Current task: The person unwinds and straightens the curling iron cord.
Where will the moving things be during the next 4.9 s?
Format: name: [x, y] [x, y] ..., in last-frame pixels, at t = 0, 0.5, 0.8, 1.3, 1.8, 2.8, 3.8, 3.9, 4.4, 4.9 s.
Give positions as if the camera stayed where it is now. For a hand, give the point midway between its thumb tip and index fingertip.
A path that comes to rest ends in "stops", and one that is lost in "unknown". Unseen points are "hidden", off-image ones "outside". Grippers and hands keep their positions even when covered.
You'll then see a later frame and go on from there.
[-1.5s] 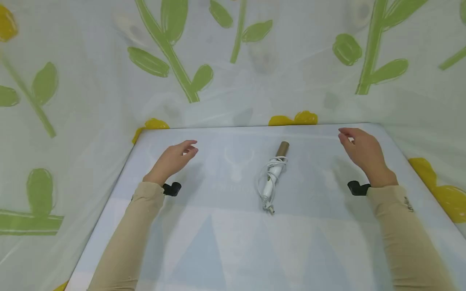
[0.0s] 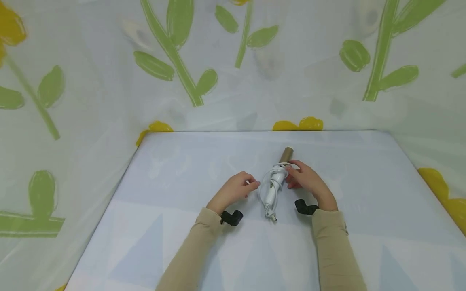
white and gold curling iron with cord: [277, 178] [271, 175] [265, 170] [261, 168] [258, 167] [257, 162] stops
left hand: [257, 187] [269, 197] [260, 191] [253, 186] [248, 182] [246, 180] [243, 173] stops
right hand: [286, 165] [275, 165] [270, 164] [271, 164] [271, 165] [258, 179] [243, 178] stops

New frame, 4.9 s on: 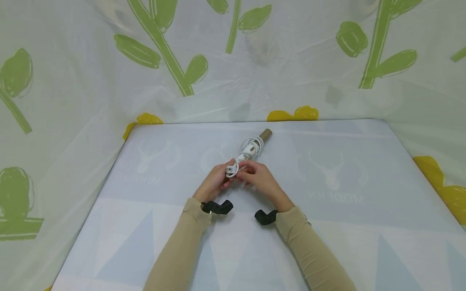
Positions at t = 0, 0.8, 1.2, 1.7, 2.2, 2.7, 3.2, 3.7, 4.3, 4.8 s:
white and gold curling iron with cord: [250, 150] [250, 151] [251, 151] [254, 153] [255, 154] [256, 155] [255, 155] [255, 154] [251, 155] [249, 140]
left hand: [235, 166] [234, 166] [234, 167] [236, 169] [238, 169] [236, 168] [236, 167] [239, 166] [241, 168] [234, 155]
right hand: [235, 171] [235, 174] [237, 174] [242, 177] [243, 178] [246, 180] [246, 180] [254, 172] [257, 175] [272, 163]

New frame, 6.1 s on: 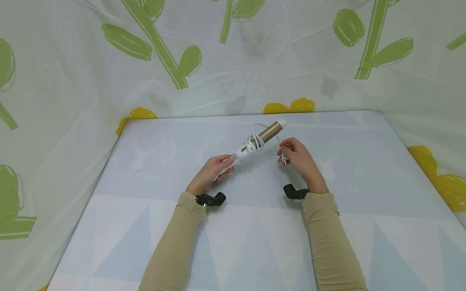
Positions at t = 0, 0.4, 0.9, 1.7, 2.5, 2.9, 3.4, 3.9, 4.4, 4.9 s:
white and gold curling iron with cord: [250, 146] [250, 149] [251, 149] [242, 140] [234, 136] [235, 138] [233, 135] [226, 133] [224, 134] [234, 137]
left hand: [233, 159] [234, 161] [234, 161] [226, 151] [220, 149] [220, 150] [219, 148] [215, 145] [214, 145] [220, 149]
right hand: [281, 146] [289, 136] [300, 129] [299, 134] [302, 140] [301, 146] [302, 151] [299, 162] [300, 168] [301, 162]

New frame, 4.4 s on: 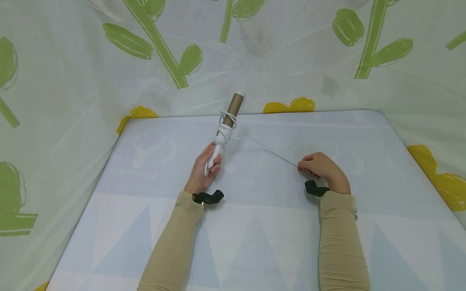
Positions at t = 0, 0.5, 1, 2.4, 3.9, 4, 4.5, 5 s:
white and gold curling iron with cord: [224, 133] [234, 136] [244, 144] [245, 146] [231, 134] stops
left hand: [214, 144] [220, 148] [228, 153] [231, 153] [219, 147] [219, 147] [221, 145] [223, 148]
right hand: [299, 167] [301, 161] [296, 148] [270, 142] [268, 136] [266, 138] [259, 138] [258, 135]

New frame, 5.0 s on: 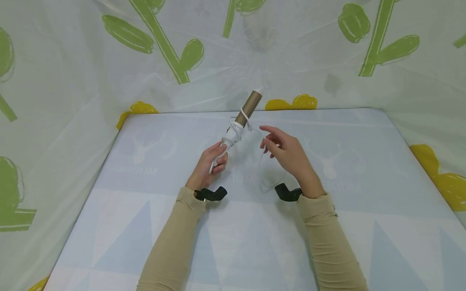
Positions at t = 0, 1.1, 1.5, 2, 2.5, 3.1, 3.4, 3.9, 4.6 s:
white and gold curling iron with cord: [236, 130] [247, 144] [253, 155] [251, 160] [247, 151] [237, 139] [232, 133] [232, 133] [240, 140]
left hand: [225, 146] [231, 159] [235, 168] [233, 169] [232, 160] [225, 152] [220, 150] [219, 151] [226, 156]
right hand: [262, 132] [272, 140] [289, 136] [299, 126] [282, 128] [278, 138] [282, 142] [280, 149] [287, 140]

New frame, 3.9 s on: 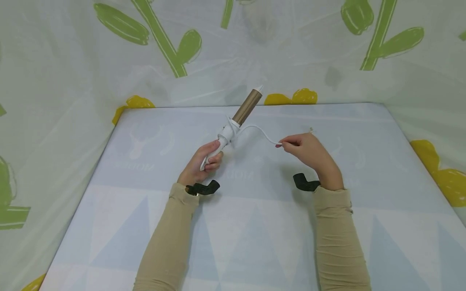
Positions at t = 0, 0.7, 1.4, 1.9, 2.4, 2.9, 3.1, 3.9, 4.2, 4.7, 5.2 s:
white and gold curling iron with cord: [231, 129] [239, 135] [252, 153] [255, 158] [255, 154] [254, 152] [253, 151] [244, 137] [238, 133] stops
left hand: [217, 147] [225, 153] [233, 166] [236, 167] [239, 162] [240, 161] [240, 159] [234, 147] [228, 143] stops
right hand: [280, 145] [287, 136] [302, 119] [306, 115] [303, 113] [305, 112] [309, 111] [318, 118] [316, 129] [313, 125] [309, 120]

